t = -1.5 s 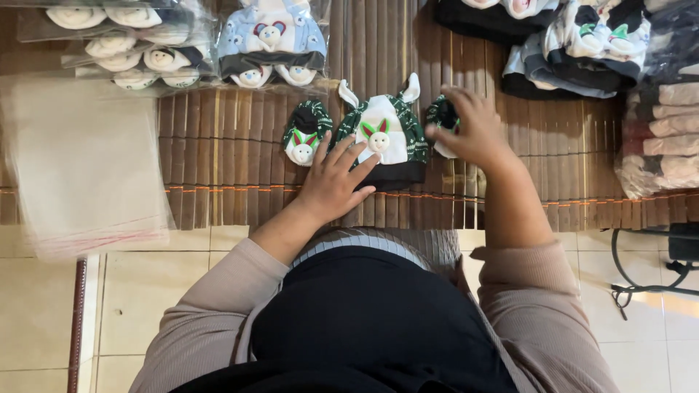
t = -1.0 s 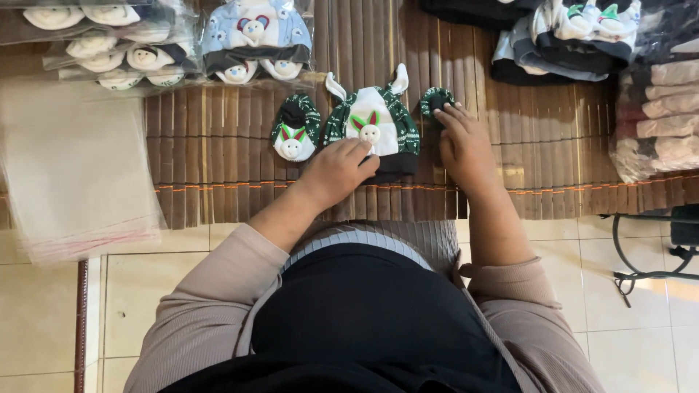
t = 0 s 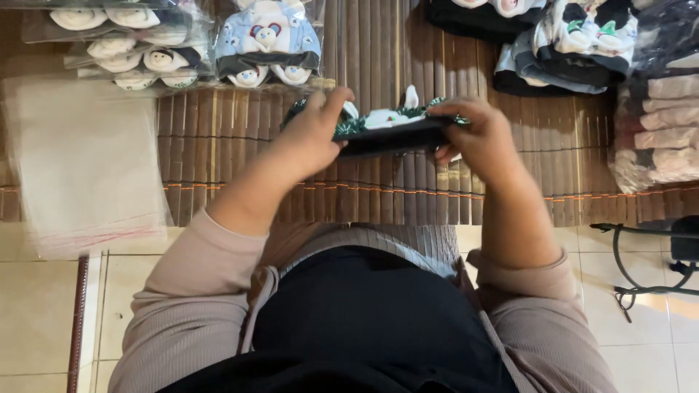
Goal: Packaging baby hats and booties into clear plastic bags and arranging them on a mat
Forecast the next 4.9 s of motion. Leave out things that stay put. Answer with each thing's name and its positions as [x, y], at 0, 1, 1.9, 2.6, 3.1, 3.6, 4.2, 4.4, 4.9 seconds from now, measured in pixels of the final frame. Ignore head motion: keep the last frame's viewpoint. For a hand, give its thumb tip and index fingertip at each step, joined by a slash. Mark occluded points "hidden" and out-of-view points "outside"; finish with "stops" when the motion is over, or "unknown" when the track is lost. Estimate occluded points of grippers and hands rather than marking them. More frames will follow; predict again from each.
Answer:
green and white bunny baby hat: [391, 129] [372, 110] [374, 125] [376, 123] [377, 119] [381, 115] [383, 116] [383, 115] [378, 117]
green bunny baby bootie: [444, 122] [444, 122] [444, 125] [477, 128] [394, 143] [406, 147] [403, 151] stops
left hand: [342, 144]/[349, 100] [336, 142]/[336, 123] [365, 146]/[371, 133] [388, 134]/[387, 127] [391, 120]/[390, 117] [408, 115]/[403, 115] [394, 130]/[402, 123] [385, 136]/[391, 129] [349, 144]/[352, 135]
right hand: [452, 127]/[434, 108] [411, 142]/[409, 140] [436, 159]/[431, 128] [486, 131]/[501, 120] [380, 167]/[375, 161] [386, 166]/[384, 163] [399, 162]/[396, 151] [407, 155]/[403, 154] [405, 170]/[410, 154]

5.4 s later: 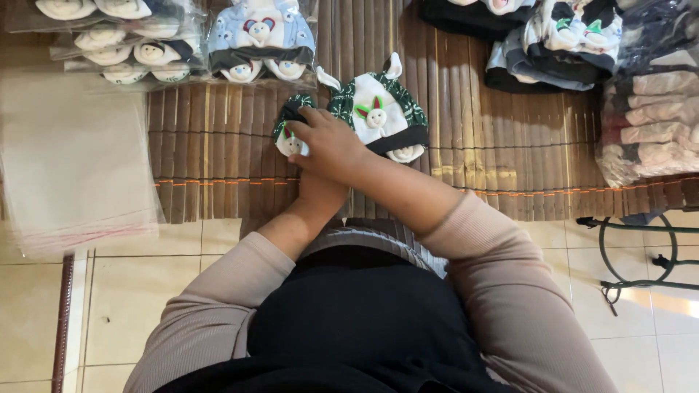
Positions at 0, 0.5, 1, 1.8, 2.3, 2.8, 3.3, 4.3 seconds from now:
green bunny baby bootie: [405, 153] [405, 153] [405, 153] [405, 153] hidden hidden hidden [391, 152]
green bunny baby bootie: [293, 124] [295, 116] [328, 93] [377, 140] [372, 135] hidden hidden [367, 151]
left hand: [350, 156]/[345, 157] [355, 146]/[349, 150] [356, 156]/[351, 142] [359, 114]/[356, 110] [365, 121]/[362, 110] [361, 115]/[360, 111] [346, 144]/[349, 120] [361, 149]/[365, 151]
right hand: [292, 158]/[290, 124] [292, 140]/[283, 121] [351, 85]/[346, 68] [381, 158]/[372, 142] [373, 143]/[373, 124] [361, 157]/[358, 150] [368, 156]/[357, 149] [399, 162]/[396, 147]

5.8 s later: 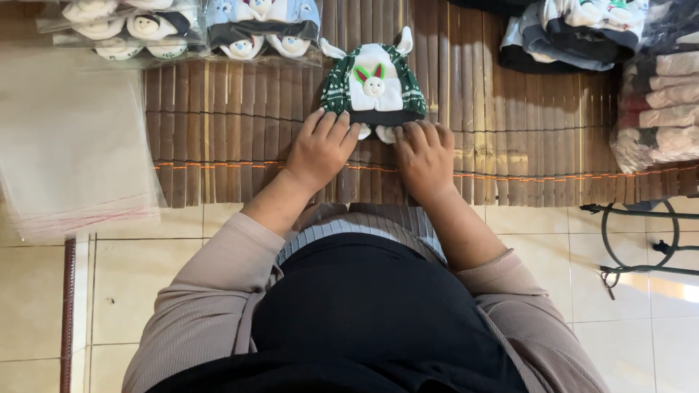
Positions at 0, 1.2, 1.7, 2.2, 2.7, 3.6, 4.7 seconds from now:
green and white bunny baby hat: [372, 86] [373, 93] [376, 95] [378, 94] [387, 84] [381, 122] [382, 139]
left hand: [358, 125]/[357, 124] [352, 137]/[355, 94] [341, 111]/[320, 85] [347, 107]/[330, 100] [380, 109]/[374, 87] [335, 122]/[341, 78] [344, 132]/[343, 125]
right hand: [398, 135]/[394, 128] [388, 137]/[389, 100] [406, 117]/[422, 84] [410, 112]/[427, 106] [400, 113]/[408, 86] [410, 145]/[394, 130] [420, 164]/[405, 167]

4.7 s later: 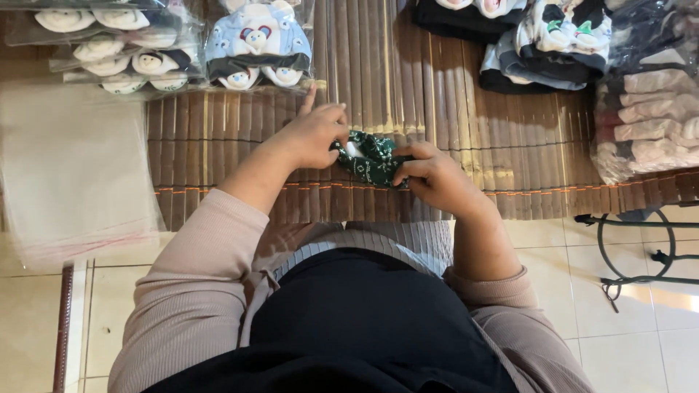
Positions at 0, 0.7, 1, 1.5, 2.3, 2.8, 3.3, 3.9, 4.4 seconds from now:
green and white bunny baby hat: [374, 158] [381, 144] [398, 131] [412, 138] [435, 139] [453, 131] stops
clear plastic bag: hidden hidden [73, 166] [76, 178] [343, 109] [360, 88] [356, 70] [349, 65] [355, 67]
left hand: [338, 153]/[337, 146] [193, 187]/[174, 147] [106, 260]/[108, 225] [101, 249]/[67, 229] [352, 137]/[364, 126] [366, 138]/[372, 126] [357, 139]/[360, 131] [347, 117]/[347, 104] [353, 124]/[362, 97]
right hand: [411, 180]/[397, 184] [420, 169]/[404, 166] [431, 162]/[417, 153] [443, 167]/[428, 156] [458, 167]/[446, 155] [474, 163]/[466, 150] stops

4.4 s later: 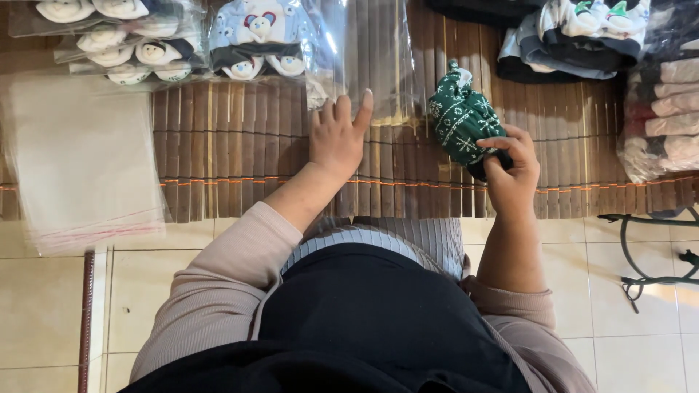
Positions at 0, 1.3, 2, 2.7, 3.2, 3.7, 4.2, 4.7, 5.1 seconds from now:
green and white bunny baby hat: [466, 124] [472, 126] [410, 144] [413, 154] [414, 143] [393, 158] [413, 134] [390, 105] [389, 115]
clear plastic bag: [363, 57] [369, 61] [368, 62] [370, 67] [372, 66] [367, 66] [381, 61] [375, 60] [374, 60]
left hand: [360, 117]/[369, 89] [338, 129]/[345, 117] [344, 120]/[345, 115] [351, 120]/[356, 110] [358, 134]/[360, 117] [352, 127]/[361, 106] [370, 125]/[377, 106] [379, 140]/[389, 115] [366, 133]/[371, 104]
right hand: [489, 157]/[479, 144] [492, 161]/[484, 146] [442, 172]/[444, 172] [447, 175]/[429, 165] [446, 163]/[428, 150] [430, 175]/[414, 171] [442, 159]/[424, 145] [404, 150]/[395, 134] [383, 159]/[406, 125]

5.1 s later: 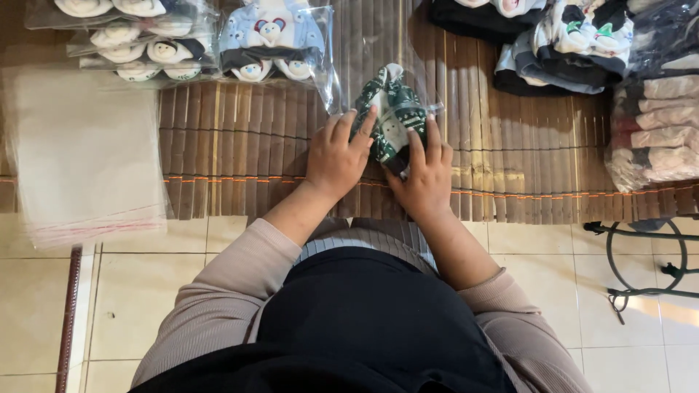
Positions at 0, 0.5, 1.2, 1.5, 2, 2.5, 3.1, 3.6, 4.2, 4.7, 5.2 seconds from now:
green and white bunny baby hat: [393, 120] [383, 118] [370, 110] [392, 102] [368, 104] [369, 108] [376, 109] [376, 105] [377, 108] [372, 112] [372, 114]
clear plastic bag: [380, 68] [369, 72] [367, 73] [374, 72] [360, 75] [352, 81] [359, 81] [358, 75] [368, 76] [367, 83] [365, 82]
left hand: [370, 136]/[377, 109] [390, 103]/[387, 80] [403, 142]/[403, 115] [408, 150]/[408, 123] [400, 150]/[402, 123] [386, 136]/[394, 109] [382, 152]/[388, 123] [387, 149]/[399, 123] [388, 153]/[398, 126] [382, 147]/[392, 124] [385, 155]/[392, 126]
right hand: [385, 162]/[409, 130] [392, 161]/[395, 141] [392, 158]/[395, 149] [414, 152]/[422, 150] [387, 165]/[389, 153] [387, 157]/[401, 139] [393, 162]/[383, 148] [380, 154]/[371, 131] [350, 131]/[352, 100] [345, 127]/[330, 100] [351, 134]/[346, 105]

